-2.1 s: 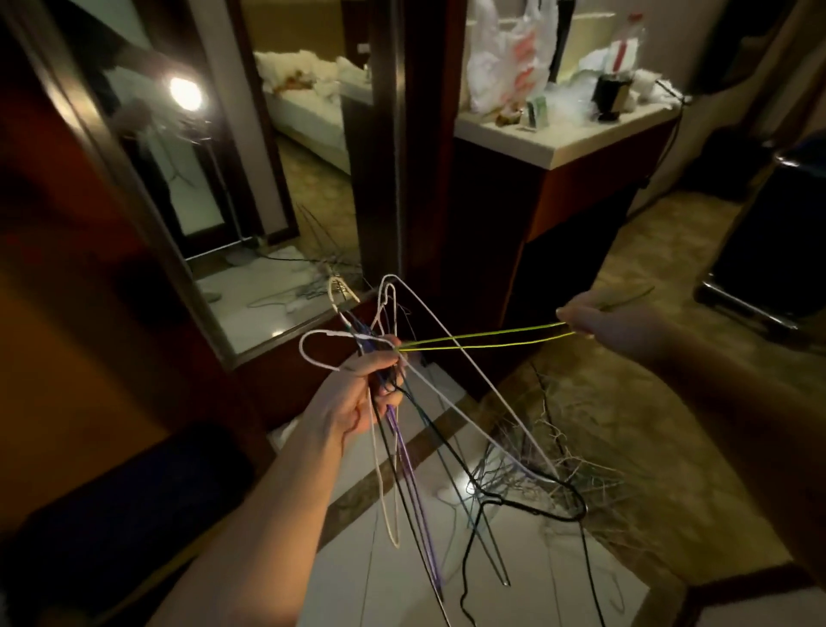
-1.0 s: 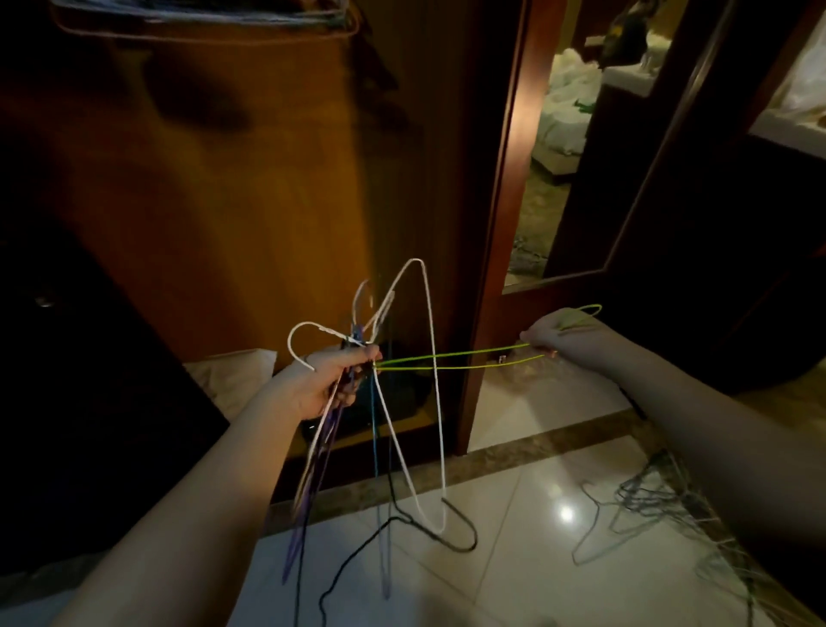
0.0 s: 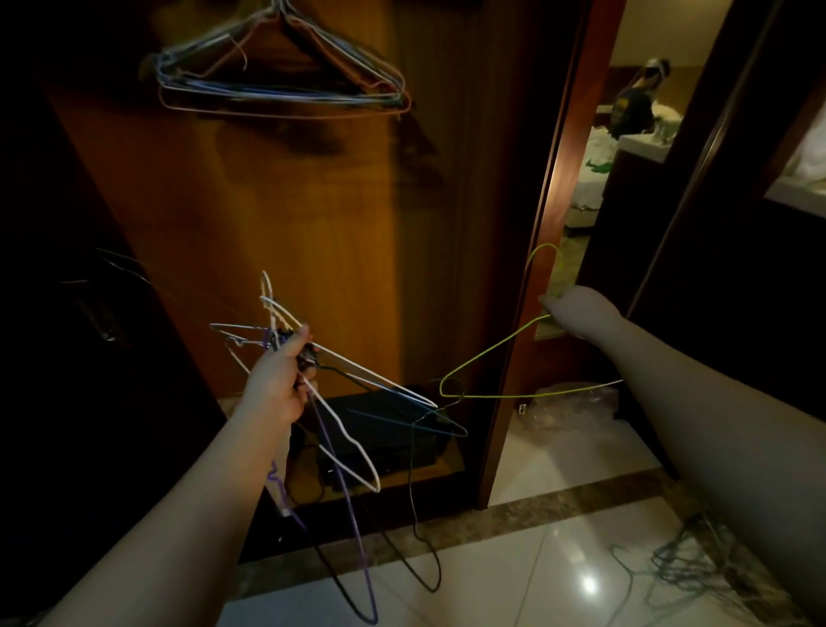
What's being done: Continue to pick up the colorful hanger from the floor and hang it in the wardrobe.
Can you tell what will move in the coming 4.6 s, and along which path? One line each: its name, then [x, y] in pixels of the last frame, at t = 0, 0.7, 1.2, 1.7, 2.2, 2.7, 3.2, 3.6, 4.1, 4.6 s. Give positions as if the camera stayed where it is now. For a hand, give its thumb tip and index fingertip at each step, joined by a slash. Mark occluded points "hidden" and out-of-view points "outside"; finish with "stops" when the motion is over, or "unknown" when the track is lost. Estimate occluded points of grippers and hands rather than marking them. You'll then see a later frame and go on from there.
lime green wire hanger: [539, 359] [472, 272] [393, 154] [324, 58] [286, 49] [276, 56] [276, 60] [274, 57] [283, 64] [283, 64]
black wire hanger: [413, 504] [424, 475] [408, 329] [380, 230] [337, 210] [321, 206] [322, 207] [331, 216] [364, 259] [410, 278]
thin gray-green wire hanger: hidden hidden [119, 106] [81, 26] [36, 7] [2, 18] [9, 31] [21, 38] [110, 120] [191, 185]
teal wire hanger: [368, 394] [388, 361] [358, 242] [329, 171] [290, 159] [264, 152] [262, 154] [268, 159] [306, 214] [348, 244]
white wire hanger: [323, 359] [345, 317] [310, 207] [284, 139] [246, 125] [229, 126] [230, 131] [235, 134] [277, 190] [328, 226]
bunch of colorful wire hangers: [323, 414] [333, 369] [304, 249] [290, 178] [253, 161] [238, 161] [239, 164] [246, 169] [289, 223] [337, 259]
left hand: [308, 326]/[314, 338] [325, 265]/[333, 282] [282, 145]/[288, 164] [262, 77]/[273, 97] [236, 69]/[249, 83] [223, 72]/[231, 80] [220, 73]/[228, 82] [234, 81]/[243, 93] [278, 152]/[285, 161] [323, 198]/[327, 205]
right hand: [555, 291]/[553, 295] [470, 227]/[478, 234] [392, 72]/[393, 91] outside outside outside outside outside [347, 126]/[351, 145] [457, 241]/[446, 250]

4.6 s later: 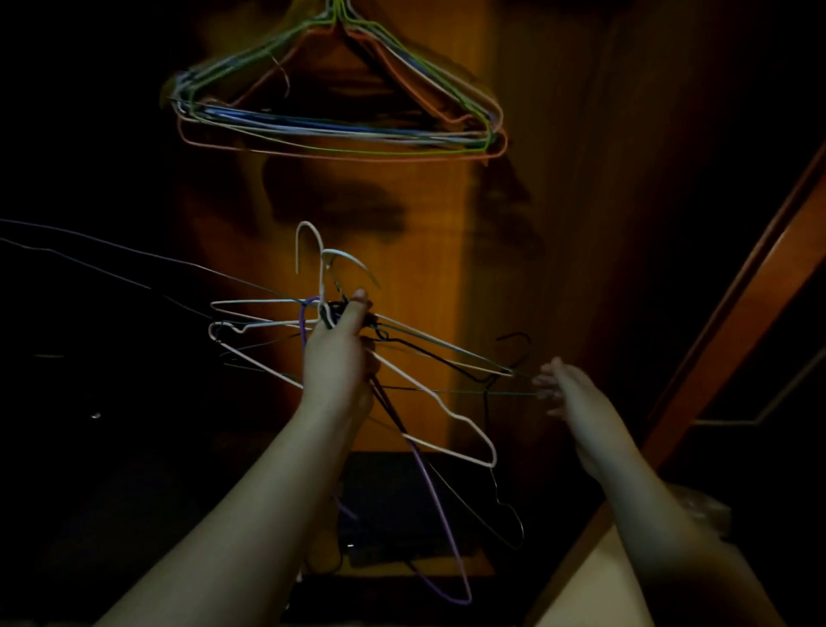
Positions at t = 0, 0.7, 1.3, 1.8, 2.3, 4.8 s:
black wire hanger: [475, 433] [503, 428] [518, 404] [520, 414] [513, 405] [569, 447]
thin gray-green wire hanger: [161, 278] [229, 294] hidden hidden hidden hidden
teal wire hanger: [387, 362] [422, 358] [440, 351] [408, 358] [408, 356] [381, 377]
white wire hanger: [361, 334] [395, 330] [416, 336] [383, 351] [384, 347] [353, 365]
bunch of colorful wire hangers: [368, 385] [393, 391] [397, 400] [368, 403] [368, 404] [353, 409]
left hand: [360, 292]/[365, 302] [378, 294]/[387, 306] [383, 316]/[387, 325] [362, 323]/[365, 332] [361, 328]/[362, 337] [332, 339]/[327, 345]
right hand: [554, 359]/[535, 368] [532, 422]/[516, 423] [539, 360]/[517, 362] [553, 359]/[535, 377] [546, 353]/[529, 370] [565, 415]/[559, 425]

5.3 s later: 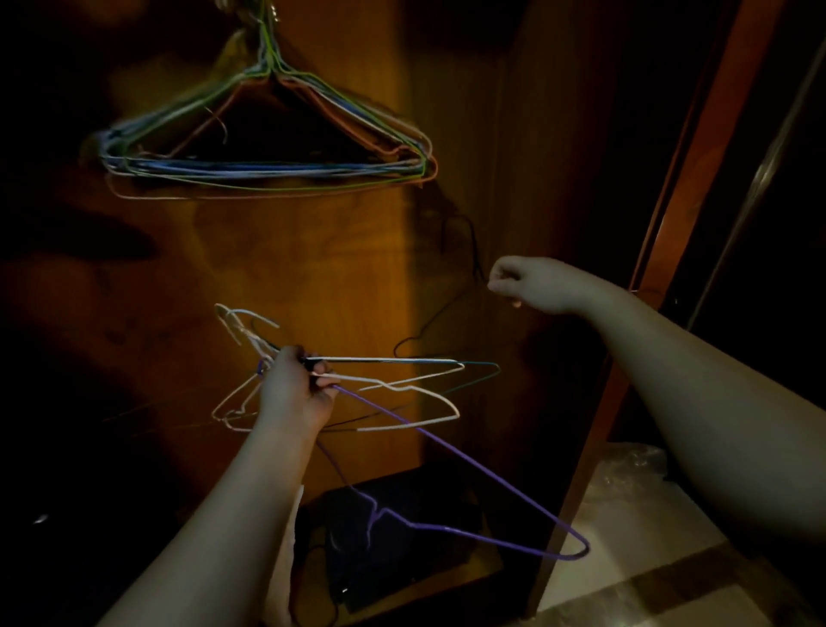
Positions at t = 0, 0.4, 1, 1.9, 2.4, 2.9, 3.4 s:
black wire hanger: [488, 321] [406, 232] [313, 102] [266, 117] stops
thin gray-green wire hanger: hidden [129, 323] [48, 216] [50, 234] [49, 241] [55, 254] [119, 325]
teal wire hanger: [361, 390] [343, 340] [327, 273] [307, 288] [304, 285] [300, 296] [335, 376]
white wire hanger: [329, 380] [312, 322] [290, 247] [270, 261] [268, 262] [266, 272] [306, 349]
bunch of colorful wire hangers: [338, 414] [319, 360] [298, 285] [273, 295] [269, 295] [266, 304] [306, 390]
left hand: [309, 353]/[309, 357] [278, 282]/[288, 289] [261, 189]/[272, 197] [238, 205]/[252, 213] [236, 202]/[249, 213] [232, 216]/[240, 225] [274, 298]/[293, 314]
right hand: [489, 284]/[492, 290] [417, 194]/[418, 200] [328, 39]/[330, 55] [270, 68]/[277, 78] [262, 68]/[291, 80] [261, 69]/[287, 70] [345, 263]/[361, 284]

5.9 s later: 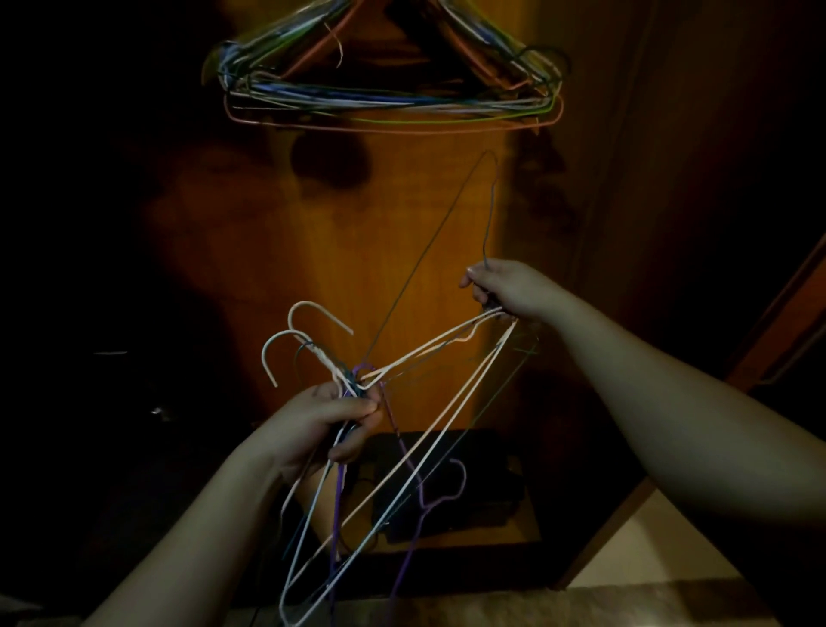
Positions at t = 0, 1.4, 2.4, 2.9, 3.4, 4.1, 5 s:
thin gray-green wire hanger: [439, 291] [514, 313] [478, 317] [473, 339] [503, 237] outside [406, 34]
teal wire hanger: [394, 459] [342, 448] [375, 403] [369, 386] [336, 398] [314, 322] [309, 323]
white wire hanger: [385, 446] [351, 435] [376, 397] [366, 386] [347, 390] [327, 307] [326, 308]
bunch of colorful wire hangers: [361, 459] [340, 448] [353, 417] [339, 408] [323, 406] [316, 322] [310, 319]
left hand: [378, 403]/[368, 410] [336, 356]/[352, 384] [383, 360]/[374, 382] [373, 344]/[368, 351] [342, 321]/[354, 333] [324, 209]/[318, 208] [323, 227]/[323, 228]
right hand: [469, 268]/[462, 286] [510, 282]/[500, 281] [492, 262]/[485, 288] [465, 285]/[466, 305] [510, 166]/[505, 200] outside outside

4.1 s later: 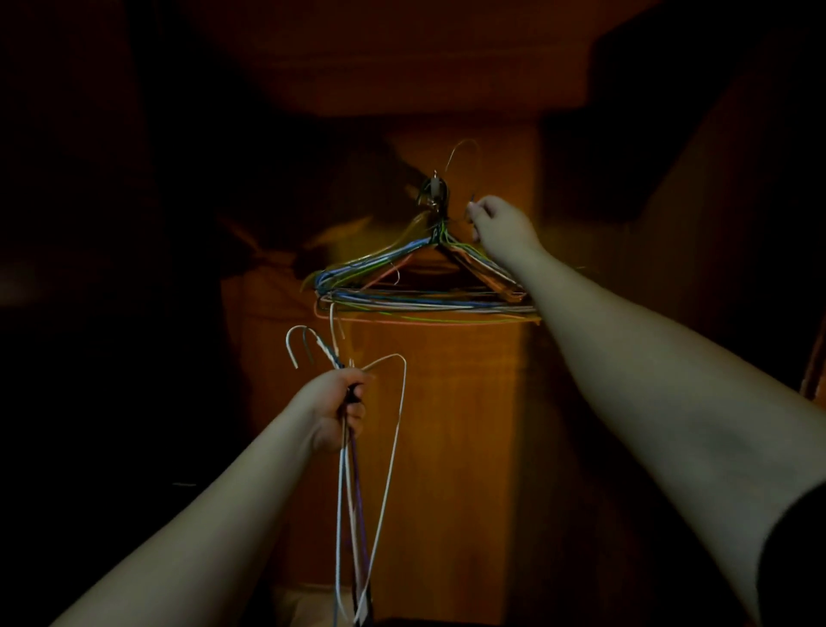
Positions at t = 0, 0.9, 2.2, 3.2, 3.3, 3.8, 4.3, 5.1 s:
thin gray-green wire hanger: [465, 259] [439, 273] [433, 274] [433, 291] hidden hidden hidden hidden
teal wire hanger: [352, 472] [349, 473] [339, 481] [379, 579] [382, 582] [383, 579] [403, 557] [445, 515]
white wire hanger: [364, 459] [363, 460] [352, 477] [379, 570] [382, 573] [383, 579] [403, 556] [384, 518]
bunch of colorful wire hangers: [354, 472] [349, 468] [337, 490] [359, 578] [362, 580] [361, 585] [366, 561] [349, 531]
left hand: [372, 382]/[368, 382] [369, 394]/[369, 395] [366, 409]/[374, 406] [414, 505]/[418, 514] [414, 515]/[421, 515] [414, 513]/[422, 517] [407, 499]/[423, 486] [380, 452]/[389, 456]
right hand: [472, 204]/[466, 221] [446, 225]/[444, 240] [433, 230]/[446, 240] [414, 502]/[411, 479] [412, 502]/[412, 485] [412, 502]/[417, 496] [429, 483]/[433, 482] [478, 450]/[475, 451]

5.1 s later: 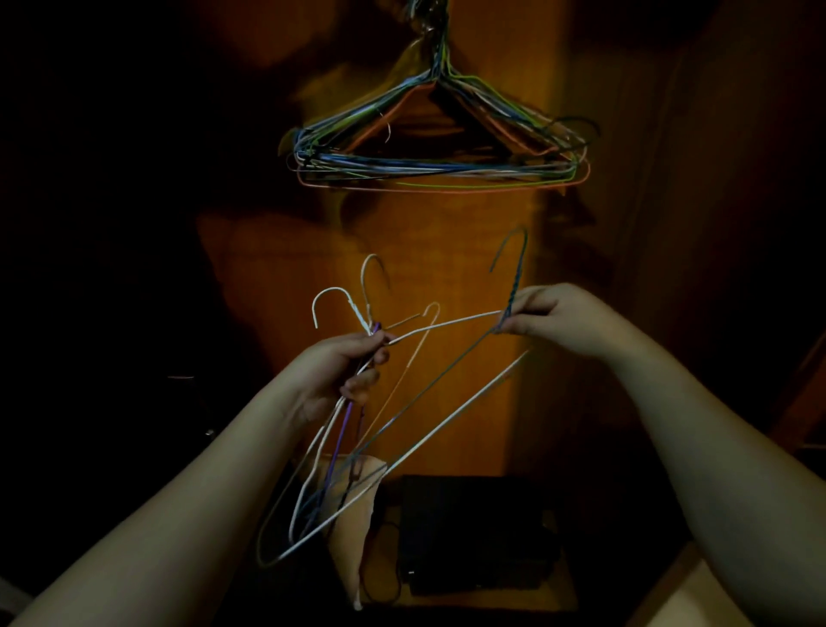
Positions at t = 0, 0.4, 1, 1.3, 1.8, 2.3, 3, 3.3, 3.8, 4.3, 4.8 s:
teal wire hanger: [458, 394] [395, 292] [457, 175] [453, 126] [435, 128] [430, 133] [430, 131] [441, 134] stops
white wire hanger: [394, 401] [414, 397] [413, 381] [414, 366] [419, 352] [423, 355] [415, 358] [395, 372] [395, 391] [427, 409] [433, 398]
bunch of colorful wire hangers: [359, 414] [385, 410] [387, 393] [385, 369] [385, 353] [388, 356] [378, 362] [363, 383] [354, 412] [390, 421] [378, 420]
left hand: [385, 337]/[395, 341] [414, 342]/[421, 344] [411, 319]/[425, 326] [413, 304]/[425, 311] [413, 296]/[425, 305] [421, 299]/[421, 313] [411, 296]/[425, 306] [395, 310]/[408, 317] [392, 323]/[398, 333] [417, 355]/[442, 351] [414, 337]/[426, 344]
right hand: [496, 327]/[492, 328] [480, 216]/[483, 263] [495, 73]/[491, 122] [482, 9]/[483, 57] [446, 9]/[452, 50] [440, 42]/[445, 80] [440, 42]/[461, 67] [473, 52]/[485, 58] [491, 350]/[490, 341] [435, 353]/[445, 361] [444, 336]/[460, 347]

